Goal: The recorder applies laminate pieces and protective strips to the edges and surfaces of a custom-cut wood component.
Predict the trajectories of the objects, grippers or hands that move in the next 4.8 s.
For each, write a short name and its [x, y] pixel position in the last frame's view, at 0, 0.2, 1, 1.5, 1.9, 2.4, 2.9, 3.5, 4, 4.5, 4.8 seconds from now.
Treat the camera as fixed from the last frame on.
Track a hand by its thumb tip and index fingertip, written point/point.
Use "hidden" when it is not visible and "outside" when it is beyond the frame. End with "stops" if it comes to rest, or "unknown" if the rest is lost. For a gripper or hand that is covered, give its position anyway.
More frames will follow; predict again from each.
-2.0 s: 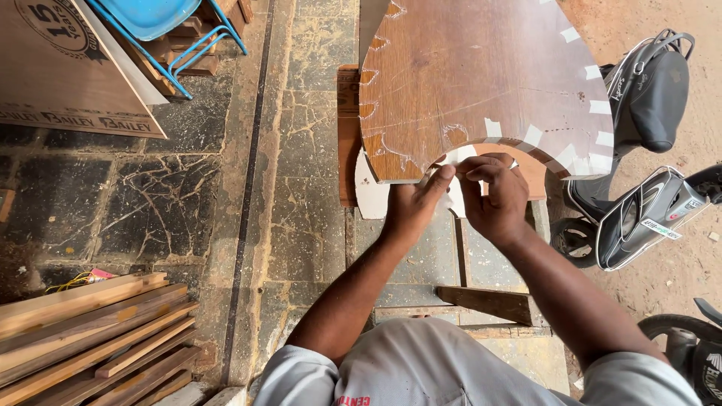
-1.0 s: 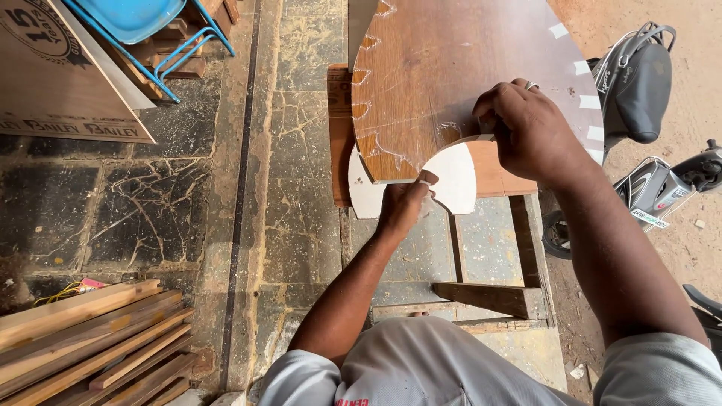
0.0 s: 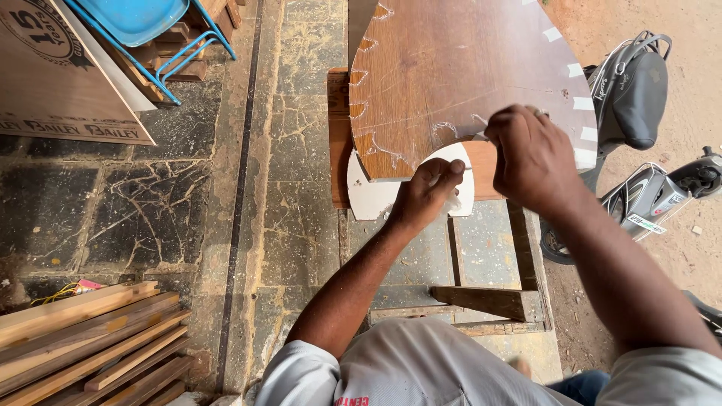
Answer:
crumpled wad of white masking tape: [452, 198] [453, 192] [432, 179] [444, 200] hidden hidden hidden [451, 233] [442, 230] [440, 222] hidden
white masking tape strip: [513, 126] [513, 126] [510, 152] [506, 146] [500, 140] [488, 156] [482, 167] hidden hidden hidden hidden
white masking tape strip: [548, 142] [548, 142] hidden hidden hidden hidden hidden hidden [494, 190] stops
left hand: [459, 167]/[456, 182] [459, 152]/[466, 166] [435, 186]/[434, 165] [446, 204]/[453, 203] [457, 205]/[452, 218] [460, 199]/[453, 212] [465, 205]/[455, 216] [469, 197]/[480, 210] [455, 207]/[455, 211] [443, 234]/[453, 210] [453, 233]/[455, 234]
right hand: [505, 136]/[494, 131] [479, 172]/[478, 170] [523, 140]/[513, 131] [524, 132]/[516, 121] [506, 124]/[508, 109] [513, 153]/[508, 145] [482, 152]/[481, 130] [472, 215]/[481, 209] [523, 186]/[525, 180] [519, 190]/[515, 187] [518, 187]/[516, 182]

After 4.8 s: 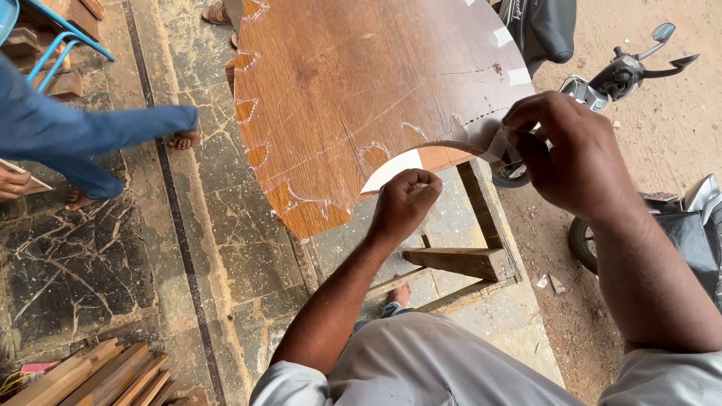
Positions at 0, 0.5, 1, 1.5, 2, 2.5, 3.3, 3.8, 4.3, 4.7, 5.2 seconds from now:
crumpled wad of white masking tape: hidden hidden hidden [453, 208] [414, 170] [418, 192] [436, 203] [440, 206] [459, 203] [484, 195] [449, 187]
left hand: [433, 189]/[435, 188] [449, 193]/[440, 194] [465, 192]/[453, 191] [474, 161]/[480, 174] [440, 166]/[434, 172] [426, 197]/[437, 182] [455, 208]/[445, 205] [461, 211]/[451, 207] [472, 176]/[475, 173] [493, 153]/[496, 158] [458, 157]/[457, 162]
right hand: [512, 131]/[510, 127] [507, 143]/[507, 136] [510, 130]/[514, 126] [478, 186]/[491, 191] [491, 138]/[493, 133] [499, 138]/[496, 138] [513, 138]/[513, 136] [493, 135]/[500, 129] [512, 165]/[516, 162] [499, 163]/[519, 161] [529, 125]/[535, 127]

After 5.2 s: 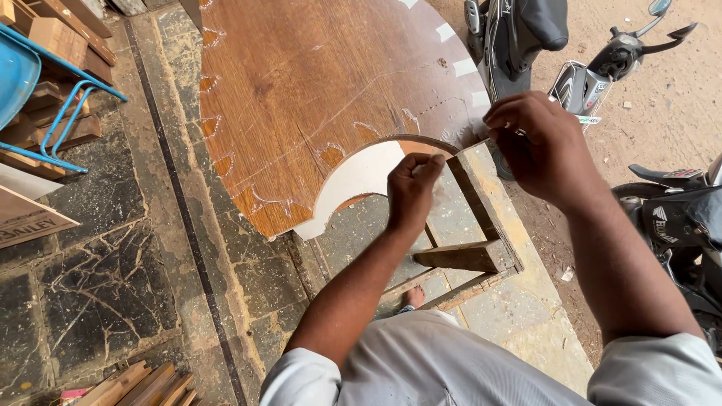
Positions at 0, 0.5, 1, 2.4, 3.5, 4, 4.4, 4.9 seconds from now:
crumpled wad of white masking tape: [433, 189] [411, 186] [387, 180] [402, 209] hidden [420, 69] [395, 110] [412, 101]
left hand: [437, 159]/[438, 165] [416, 184]/[411, 168] [394, 183]/[389, 160] [373, 194]/[385, 198] [377, 50]/[378, 59] [431, 84]/[432, 90] [396, 129]/[389, 128] [387, 102]/[384, 100]
right hand: [494, 121]/[498, 122] [476, 113]/[468, 112] [476, 55]/[470, 45] [363, 3]/[355, 4] outside outside [384, 5]/[387, 1] [384, 10]/[389, 7]

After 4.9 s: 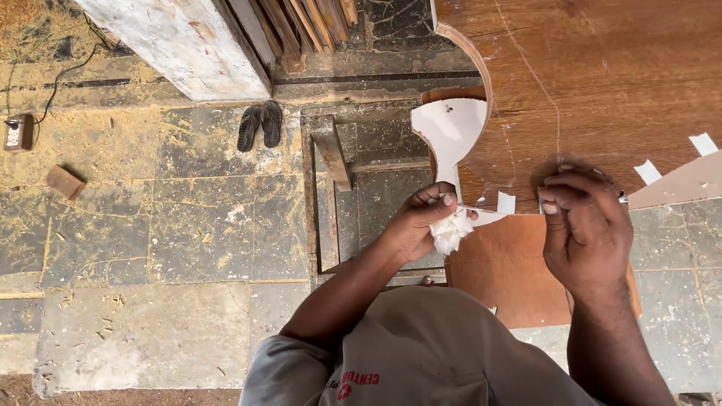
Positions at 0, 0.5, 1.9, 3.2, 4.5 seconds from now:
crumpled wad of white masking tape: [450, 230] [469, 248] hidden [442, 218] [445, 236]
white masking tape strip: [505, 203] [515, 201] [486, 196] hidden [517, 211]
left hand: [453, 201]/[457, 201] [477, 226]/[475, 210] [465, 200]/[455, 190] [458, 217]/[449, 210] [469, 219]/[456, 217]
right hand: [544, 191]/[546, 196] [517, 202]/[526, 190] [487, 210]/[500, 195] [495, 190]/[471, 186] [534, 185]/[537, 183]

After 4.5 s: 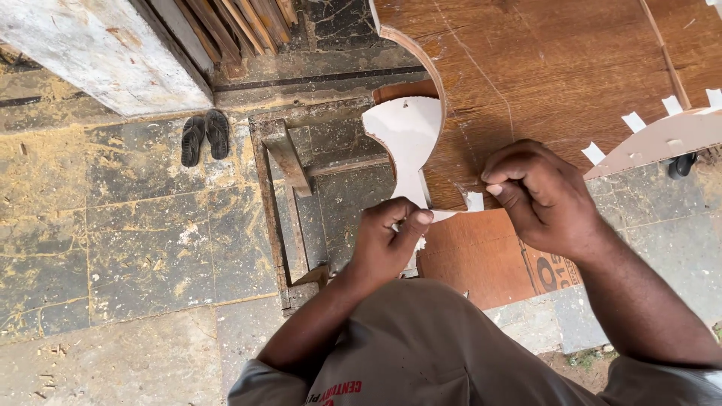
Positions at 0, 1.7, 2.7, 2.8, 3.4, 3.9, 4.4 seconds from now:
crumpled wad of white masking tape: [415, 244] hidden [475, 304] [470, 290] [439, 227] [413, 174] [485, 194]
white masking tape strip: [475, 201] [475, 201] [475, 201] [475, 201] [484, 207] [458, 167] hidden
right hand: [491, 184]/[494, 182] [491, 208]/[498, 190] [521, 196]/[531, 191] [526, 194]/[541, 190] [533, 208]/[544, 200] [506, 228]/[508, 221] [505, 203]/[508, 184]

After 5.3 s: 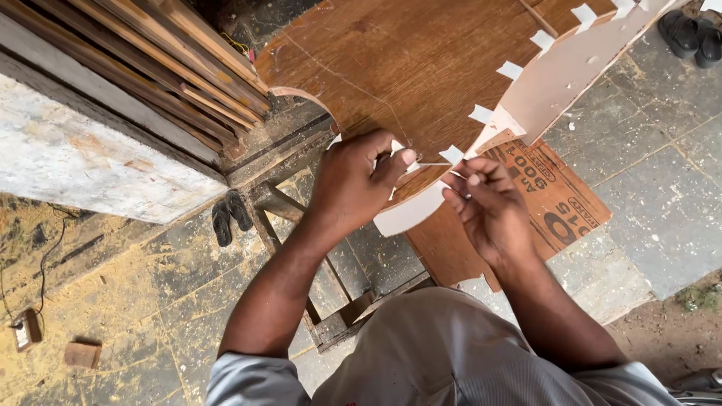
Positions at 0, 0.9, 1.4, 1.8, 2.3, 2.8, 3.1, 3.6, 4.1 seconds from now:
crumpled wad of white masking tape: [389, 169] [402, 178] [410, 183] stops
white masking tape strip: [451, 155] [462, 170] [444, 149] [474, 120] hidden hidden hidden hidden [530, 113]
white masking tape strip: [482, 114] [482, 114] [482, 114] [482, 114] [482, 114] [482, 114] [500, 133] [510, 120] hidden
left hand: [411, 162]/[398, 167] [450, 193]/[439, 158] [438, 135]/[427, 145] [466, 109]/[428, 91] [504, 151]/[472, 113] [509, 172]/[484, 110] [502, 179]/[484, 112] [481, 128]/[473, 128] [540, 97]/[511, 70]
right hand: [477, 181]/[477, 171] [481, 186]/[493, 179] [517, 146]/[522, 134] [488, 134]/[488, 123] [489, 144]/[473, 113] [485, 140]/[472, 117] [506, 150]/[514, 137] [548, 145]/[556, 138] [522, 101]/[521, 84]

